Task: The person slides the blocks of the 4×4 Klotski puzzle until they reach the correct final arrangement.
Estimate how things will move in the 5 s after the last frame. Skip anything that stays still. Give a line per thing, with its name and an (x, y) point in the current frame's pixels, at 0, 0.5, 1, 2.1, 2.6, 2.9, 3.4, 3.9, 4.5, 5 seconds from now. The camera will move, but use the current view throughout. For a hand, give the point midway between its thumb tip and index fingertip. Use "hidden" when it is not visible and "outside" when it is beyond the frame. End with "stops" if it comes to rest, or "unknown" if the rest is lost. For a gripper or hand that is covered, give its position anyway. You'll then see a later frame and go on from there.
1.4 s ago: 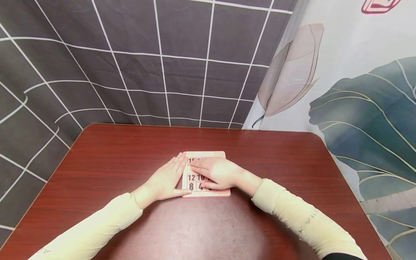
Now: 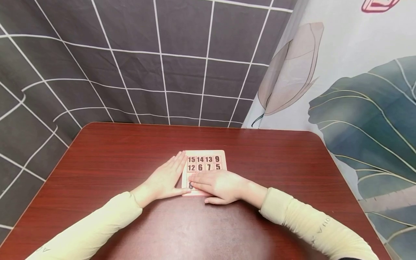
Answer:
wooden number tile 8: (191, 185) (191, 182) (191, 177) stops
wooden number tile 4: (200, 186) (200, 186) (200, 186) (191, 186) stops
wooden number tile 3: hidden hidden hidden hidden hidden (210, 186) (201, 186) stops
right hand: (199, 192) (199, 190) (200, 184) (199, 195) (208, 194) (217, 196) (209, 197) (216, 196) (227, 198) (222, 196)

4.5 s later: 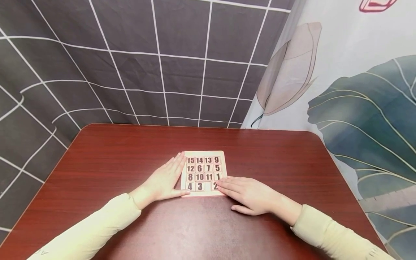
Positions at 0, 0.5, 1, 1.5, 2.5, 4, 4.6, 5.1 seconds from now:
wooden number tile 1: (218, 176) (218, 176) (218, 177) (219, 186) stops
wooden number tile 5: (217, 168) (217, 168) (217, 168) (217, 168) (218, 169) (218, 177) stops
wooden number tile 9: (216, 160) (216, 160) (216, 160) (216, 160) (216, 160) (218, 166) stops
right hand: (226, 198) (221, 196) (226, 191) (228, 202) (224, 182) (223, 176) (220, 175) (213, 170)

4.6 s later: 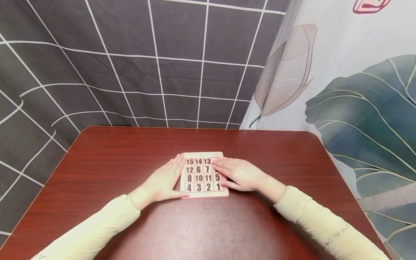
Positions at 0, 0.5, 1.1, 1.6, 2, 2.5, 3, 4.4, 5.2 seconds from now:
wooden number tile 15: (190, 162) (190, 162) (190, 162) (190, 162) (190, 162) (190, 162) (190, 162) (198, 162) (198, 162)
wooden number tile 13: (207, 161) (208, 161) (215, 161) (216, 161) hidden hidden hidden hidden (215, 161)
wooden number tile 14: (198, 162) (198, 162) (198, 162) (198, 162) (199, 162) (206, 161) (206, 161) hidden (207, 161)
right hand: (219, 175) (212, 171) (221, 171) (217, 171) (205, 172) (210, 171) (209, 169) (204, 172) (194, 182)

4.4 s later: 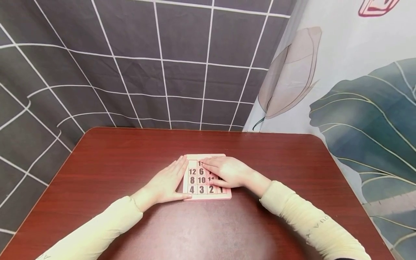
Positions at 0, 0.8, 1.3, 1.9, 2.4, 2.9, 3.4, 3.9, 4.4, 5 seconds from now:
wooden number tile 12: (192, 172) (193, 171) (193, 164) stops
wooden number tile 8: (192, 181) (192, 181) (192, 181) (192, 181) (192, 178) (192, 172) stops
wooden number tile 4: (192, 190) (192, 190) (192, 190) (192, 190) (192, 190) (192, 190) (192, 189) (193, 186) (192, 180) (192, 180)
right hand: (206, 174) (197, 184) (196, 177) (198, 182) (200, 187) (200, 181) (200, 196) (200, 197) (200, 190) (212, 199)

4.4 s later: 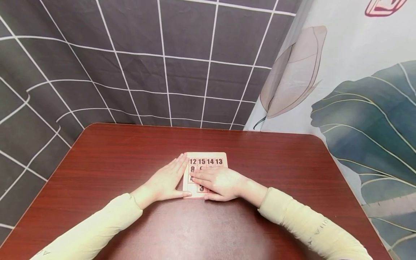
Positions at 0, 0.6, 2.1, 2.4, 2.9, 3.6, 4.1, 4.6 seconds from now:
wooden number tile 3: (202, 188) (202, 187) (192, 187) stops
wooden number tile 2: hidden hidden (211, 187) (211, 187) (202, 187) stops
wooden number tile 1: hidden hidden hidden hidden hidden (220, 187) (220, 188) (212, 187)
right hand: (201, 188) (212, 198) (220, 199) (222, 200) (213, 200) (227, 198) (233, 199) (224, 200)

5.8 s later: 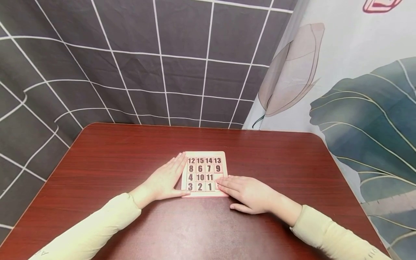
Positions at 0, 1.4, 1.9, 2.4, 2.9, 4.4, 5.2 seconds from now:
wooden number tile 9: (218, 168) (219, 171) (219, 177) stops
wooden number tile 13: (217, 160) (217, 160) (217, 160) (218, 161) (218, 164) (218, 169) (218, 169)
wooden number tile 14: (209, 160) (209, 160) (209, 160) (209, 160) (209, 160) (210, 161) (217, 160)
right hand: (227, 198) (224, 184) (224, 188) (223, 174) (223, 173) (215, 171) (220, 169)

